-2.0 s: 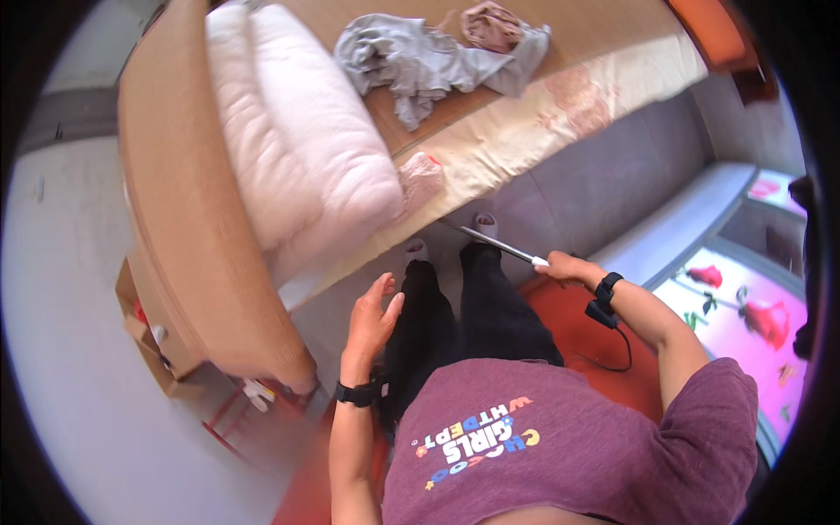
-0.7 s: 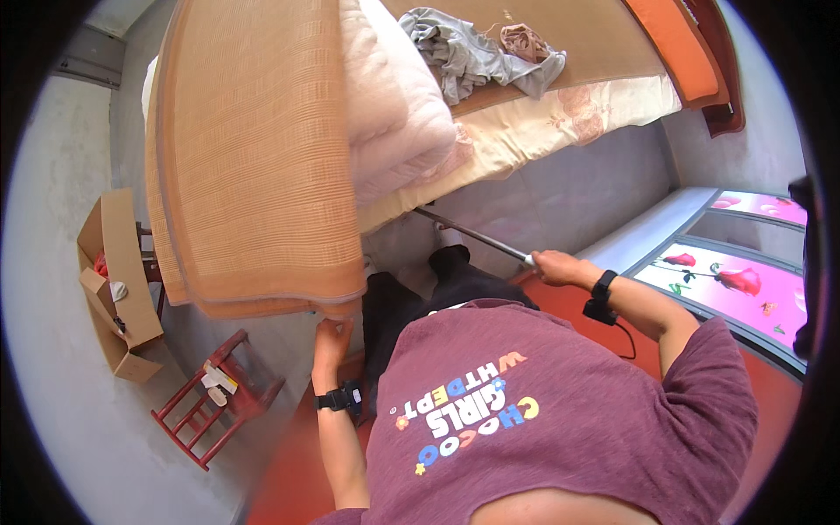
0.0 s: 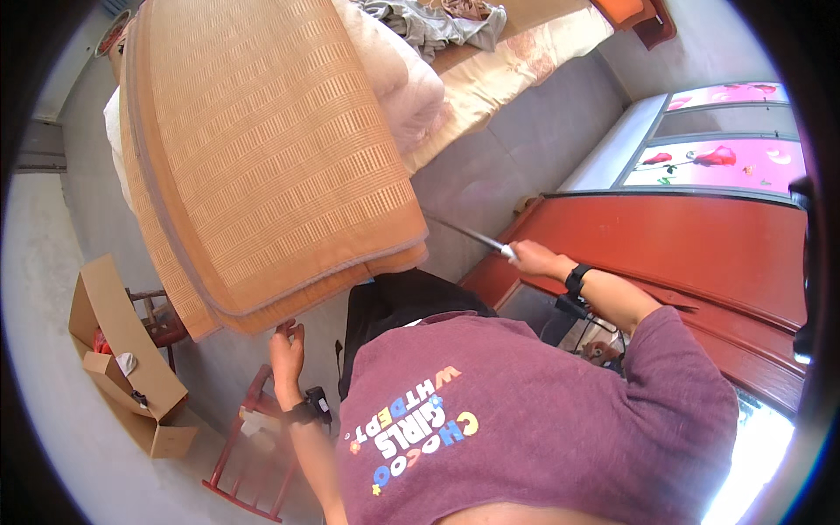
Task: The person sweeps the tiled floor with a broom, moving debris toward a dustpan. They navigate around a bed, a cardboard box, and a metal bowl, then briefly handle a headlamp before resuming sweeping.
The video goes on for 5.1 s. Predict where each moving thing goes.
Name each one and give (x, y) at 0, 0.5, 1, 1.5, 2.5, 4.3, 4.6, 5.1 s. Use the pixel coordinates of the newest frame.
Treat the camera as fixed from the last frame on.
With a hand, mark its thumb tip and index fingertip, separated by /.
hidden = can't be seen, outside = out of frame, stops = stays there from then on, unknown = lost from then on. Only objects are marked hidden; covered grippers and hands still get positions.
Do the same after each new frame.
broom with metal handle and black bristles: (453, 226) (459, 242) (403, 277) (385, 272) (360, 296) (326, 341) (314, 379) (323, 347)
left hand: (298, 326)/(292, 319) (280, 334)/(273, 320) (219, 346)/(216, 326) (215, 359)/(212, 338) (194, 350)/(194, 332) (199, 349)/(201, 333) (210, 349)/(213, 333) (202, 345)/(205, 329)
right hand: (512, 262)/(513, 256) (481, 276)/(480, 273) (438, 340)/(442, 338) (385, 346)/(389, 338) (354, 367)/(356, 365) (315, 399)/(312, 407) (314, 443)/(310, 453) (306, 408)/(306, 411)

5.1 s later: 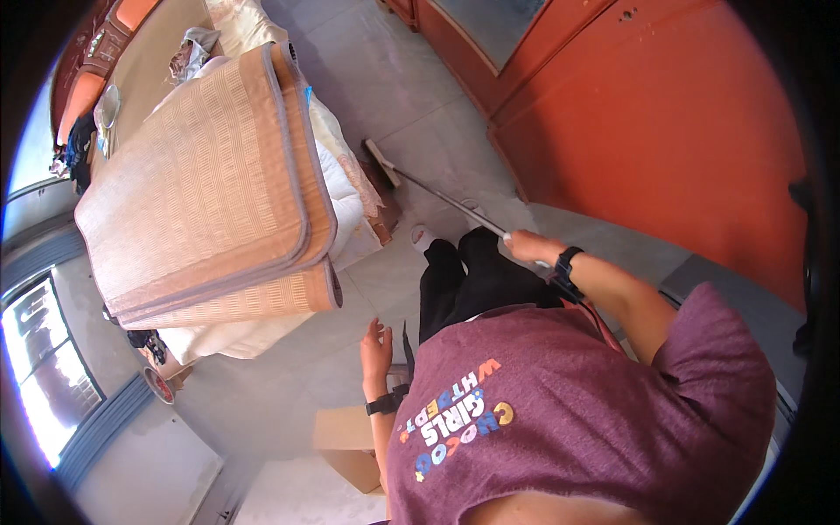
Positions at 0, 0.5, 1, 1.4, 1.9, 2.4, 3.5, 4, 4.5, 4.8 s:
broom with metal handle and black bristles: (440, 196) (455, 177) (463, 218) (464, 173) (471, 217) (454, 207) (464, 272) (453, 286) (403, 311) (407, 302)
left hand: (389, 329)/(378, 319) (392, 326)/(382, 317) (403, 328)/(393, 319) (404, 329)/(393, 321) (412, 329)/(400, 321) (384, 351)/(370, 340) outside outside outside outside
right hand: (506, 244)/(514, 250) (534, 232)/(549, 250) (540, 251)/(552, 261) (548, 232)/(555, 232) (566, 248)/(568, 240) (546, 236)/(544, 228) (553, 277)/(554, 271) (533, 291)/(542, 277) (458, 301)/(466, 292) (473, 293)/(481, 284)

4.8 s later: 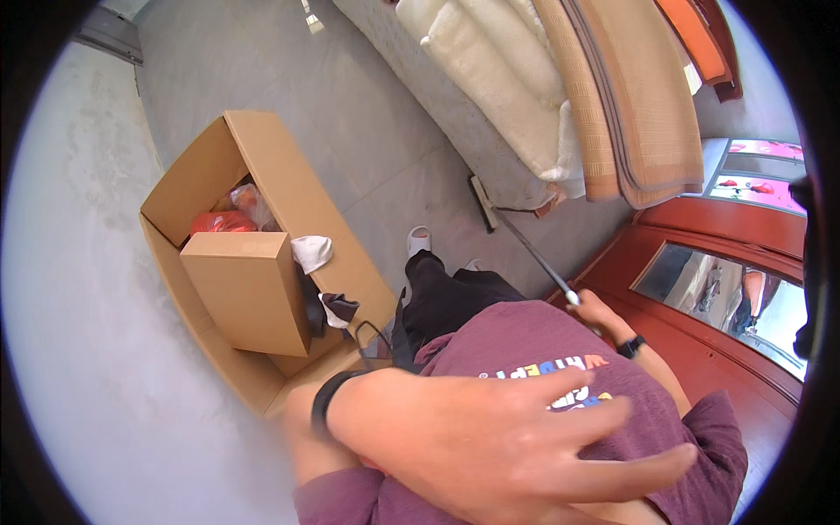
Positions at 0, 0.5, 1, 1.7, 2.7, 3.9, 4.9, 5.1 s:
broom with metal handle and black bristles: (525, 244) (440, 140) (477, 171) (473, 176) (455, 188) (411, 158) (416, 135) (415, 124)
left hand: (609, 489)/outside (429, 473)/(409, 363) (432, 444)/(381, 348) (427, 424)/(372, 326) (428, 420)/(368, 320) (417, 323)/(349, 249) (479, 164)/(465, 151) (439, 159)/(426, 148)
right hand: (567, 307)/(576, 312) (510, 215)/(520, 220) (528, 217)/(533, 217) (563, 248)/(571, 253) (515, 214)/(518, 220) (438, 159)/(447, 159) (435, 158)/(442, 157) (421, 148)/(425, 150)

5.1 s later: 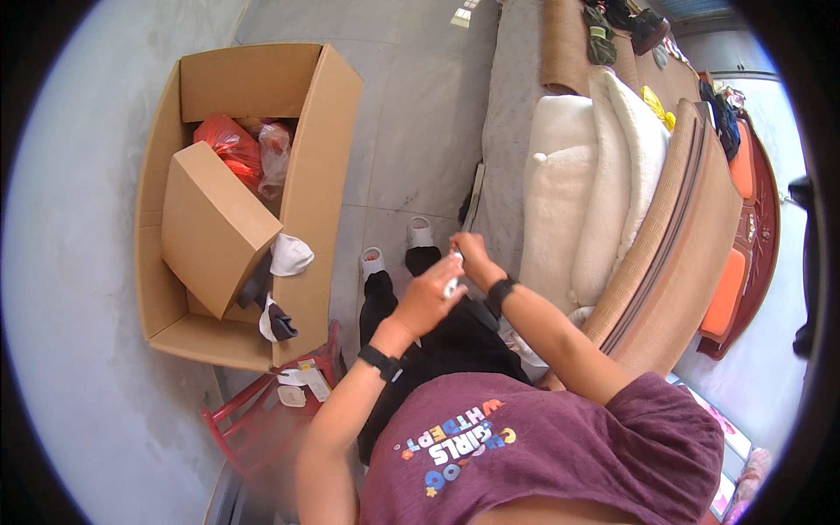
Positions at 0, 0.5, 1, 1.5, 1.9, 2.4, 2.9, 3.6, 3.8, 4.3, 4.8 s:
broom with metal handle and black bristles: (469, 223) (481, 198) (463, 141) (456, 156) (442, 184) (444, 185) (444, 205) (428, 190) (436, 179) (418, 173) (440, 193)
left hand: (463, 287)/(461, 267) (478, 283)/(479, 262) (457, 242)/(459, 222) (446, 228)/(444, 211) (421, 267)/(422, 250) (440, 265)/(428, 250) (427, 292)/(420, 283) (422, 271)/(415, 264) (430, 268)/(418, 255) (414, 264)/(404, 252) (419, 320)/(406, 296)
right hand: (452, 235)/(453, 240) (463, 221)/(465, 225) (449, 175)/(450, 180) (447, 186)/(447, 187) (431, 216)/(434, 217) (442, 215)/(445, 216) (443, 225)/(439, 243) (433, 206)/(432, 224) (444, 193)/(439, 211) (427, 190)/(422, 207) (448, 206)/(438, 229)

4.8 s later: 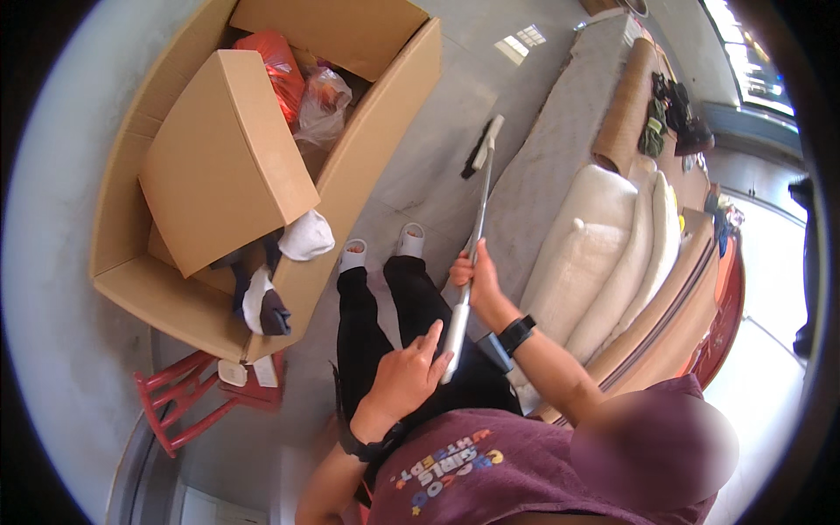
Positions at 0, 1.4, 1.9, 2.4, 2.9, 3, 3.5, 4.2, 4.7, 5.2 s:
broom with metal handle and black bristles: (479, 220) (441, 320) (468, 285) (479, 271) (480, 306) (489, 297) (537, 243) (531, 311) (523, 313) (512, 342)
left hand: (442, 355)/(433, 325) (382, 388)/(363, 368) (360, 415)/(340, 399) (380, 413)/(362, 397) (364, 402)/(346, 384) (363, 398)/(345, 381) (406, 377)/(389, 355) (438, 239)/(427, 213) (469, 208)/(449, 185) (432, 219)/(428, 192)
right hand: (482, 237)/(463, 256) (482, 355)/(491, 356) (503, 309)/(512, 312) (506, 318)/(514, 325) (522, 345)/(527, 349) (530, 335)/(534, 339) (557, 302)/(549, 305) (540, 459)/(535, 461) (543, 503)/(536, 494) (556, 511)/(542, 504)

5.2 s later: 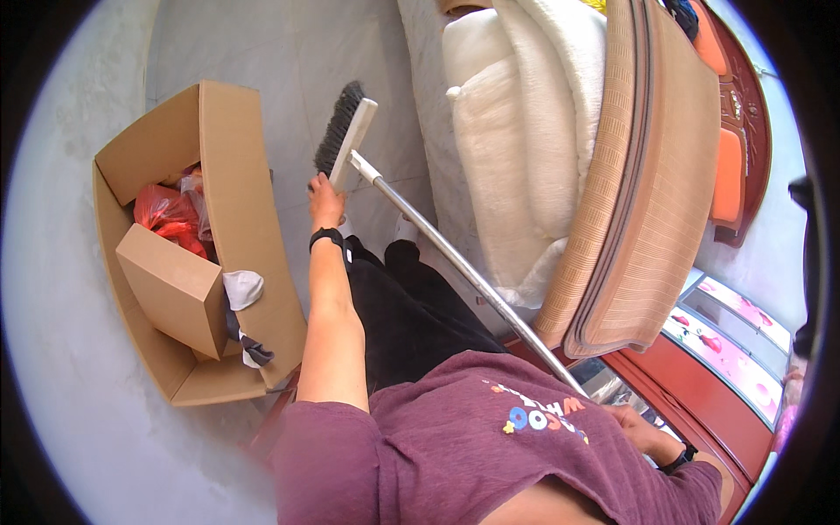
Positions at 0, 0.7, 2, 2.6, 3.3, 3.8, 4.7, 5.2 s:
broom with metal handle and black bristles: (453, 256) (419, 250) (387, 199) (311, 52) (335, 86) outside (220, 24) outside
left hand: (348, 191)/(328, 175) (346, 294)/(334, 279) (333, 332)/(324, 327) (347, 316)/(339, 314) (297, 288)/(292, 285) (299, 220)/(293, 223) (204, 102)/(201, 113) (100, 61)/(99, 70)
right hand: (593, 428)/(580, 420) (478, 288)/(490, 294) (434, 200)/(445, 203) (330, 52)/(335, 52) (384, 68)/(377, 74) outside outside/(254, 1) outside

